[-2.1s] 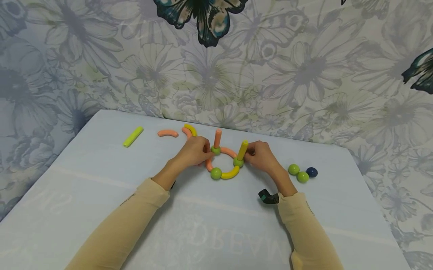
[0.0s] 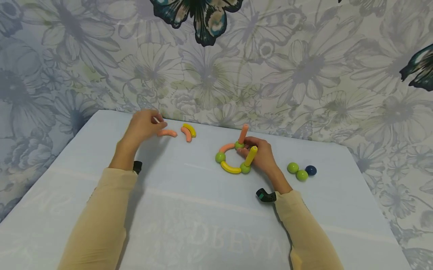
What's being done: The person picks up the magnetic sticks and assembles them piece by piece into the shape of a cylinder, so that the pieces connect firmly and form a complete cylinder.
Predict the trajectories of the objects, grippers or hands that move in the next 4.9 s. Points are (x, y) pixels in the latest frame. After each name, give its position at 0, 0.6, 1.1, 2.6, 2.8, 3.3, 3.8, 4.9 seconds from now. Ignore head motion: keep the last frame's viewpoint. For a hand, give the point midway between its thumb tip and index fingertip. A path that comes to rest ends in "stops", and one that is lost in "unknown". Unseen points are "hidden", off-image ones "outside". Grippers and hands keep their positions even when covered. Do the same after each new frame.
lime green straight magnetic stick: hidden (131, 136) (183, 126) (220, 143) stops
left hand: (159, 124) (127, 136) (177, 126) (215, 153) stops
right hand: (234, 145) (235, 144) (234, 144) (233, 144) (234, 145) (248, 142) (291, 146) (305, 164)

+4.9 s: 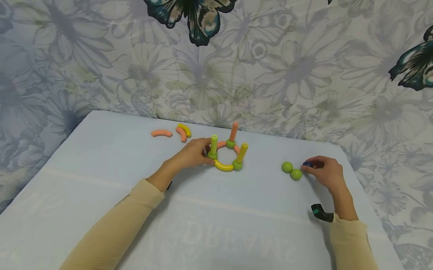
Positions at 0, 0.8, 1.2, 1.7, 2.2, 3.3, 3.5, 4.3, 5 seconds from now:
lime green straight magnetic stick: (214, 145) (215, 146) (215, 146) (214, 147) (216, 148) (230, 155) (230, 154) (232, 157) (231, 158)
dark blue magnetic ball: (308, 165) (271, 139) (250, 137) (248, 139) (249, 138) (251, 130) stops
left hand: (210, 156) (211, 158) (212, 159) (211, 158) (208, 159) (219, 170) (218, 170) (222, 171) (222, 171)
right hand: (299, 164) (264, 137) (244, 136) (237, 152) (234, 160) (238, 153) (238, 152) (239, 151) (279, 157)

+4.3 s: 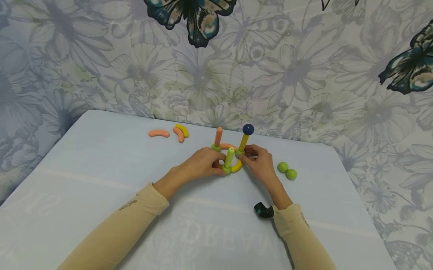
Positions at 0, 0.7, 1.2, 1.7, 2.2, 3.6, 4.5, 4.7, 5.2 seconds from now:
lime green straight magnetic stick: (229, 157) (229, 158) (230, 158) (230, 158) (230, 158) (231, 157) (220, 155) (217, 152) (211, 146)
dark blue magnetic ball: (248, 129) (249, 129) (248, 129) (248, 130) (248, 129) (249, 129) (248, 133) (247, 135) (242, 139)
green magnetic ball: (283, 167) (283, 167) (283, 164) (272, 148) (247, 143) (234, 144) (224, 141) (221, 138) (215, 132)
left hand: (220, 171) (219, 171) (220, 171) (220, 170) (219, 171) (221, 171) (209, 168) (207, 163) (202, 155)
right hand: (236, 151) (275, 157) (274, 163) (265, 147) (241, 142) (242, 144) (234, 154) (232, 156) (230, 163)

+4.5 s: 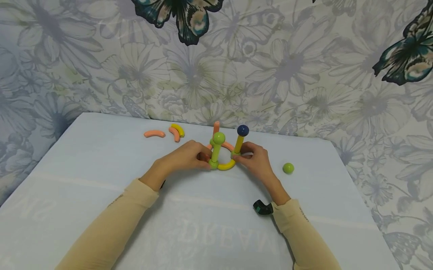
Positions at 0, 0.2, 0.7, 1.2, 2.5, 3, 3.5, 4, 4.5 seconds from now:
magnetic ring assembly with upright sticks: (222, 156) (221, 155) (217, 154) (216, 154) (214, 156) (214, 155) (211, 156) stops
lime green straight magnetic stick: (216, 153) (213, 150) (207, 145) (205, 141) (204, 139) stops
dark blue magnetic ball: (243, 130) (242, 132) (238, 136) (232, 141) (227, 144) (226, 144) (221, 145) stops
green magnetic ball: (219, 139) (216, 136) (209, 131) (208, 127) (207, 126) stops
pink curved magnetic stick: (154, 133) (154, 133) (154, 133) (154, 133) (157, 134) (160, 131) (188, 135) (197, 140) (202, 141)
left hand: (205, 166) (203, 162) (197, 154) (194, 150) (157, 133) (160, 129) (188, 132) (193, 131) (195, 132)
right hand: (230, 152) (229, 155) (226, 161) (222, 166) (216, 169) (214, 169) (210, 171) (207, 170) (206, 169)

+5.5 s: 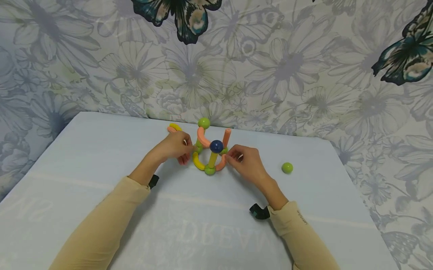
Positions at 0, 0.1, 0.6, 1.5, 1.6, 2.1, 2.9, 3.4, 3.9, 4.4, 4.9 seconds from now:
lime green straight magnetic stick: (200, 142) (200, 141) (202, 138) (206, 132) (206, 132) (206, 132) (207, 132) (209, 133) stops
green magnetic ball: (204, 123) (204, 123) (205, 123) (207, 122) (207, 122) (207, 122) (208, 122) (211, 124) stops
green magnetic ball: (287, 168) (287, 168) (287, 168) (287, 168) (287, 167) (288, 162) (263, 138) (245, 132) (236, 135) stops
left hand: (188, 149) (190, 156) (191, 161) (191, 156) (190, 156) (190, 156) (191, 155) stops
right hand: (221, 157) (223, 153) (222, 153) (275, 160) (277, 162) (280, 160) (258, 137) (240, 131) (231, 135) (231, 134) (224, 148)

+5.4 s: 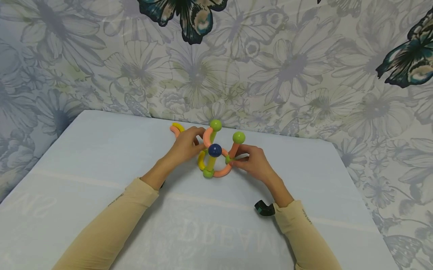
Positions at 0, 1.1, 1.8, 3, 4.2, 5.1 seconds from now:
lime green straight magnetic stick: (213, 136) (209, 139) (207, 138) (207, 148) stops
dark blue magnetic ball: (214, 151) (216, 153) (216, 152) (233, 152) (239, 145) (239, 145)
green magnetic ball: (216, 125) (210, 128) (209, 127) (209, 133) stops
green magnetic ball: (239, 138) (244, 137) (240, 137) (240, 128) (231, 122) (231, 123)
pink curved magnetic stick: (207, 138) (204, 142) (203, 141) (216, 149) (221, 147) (221, 148)
left hand: (204, 141) (202, 148) (200, 151) (203, 155) (201, 158) (171, 136)
right hand: (224, 160) (224, 160) (222, 160) (225, 151) (221, 147) (222, 163)

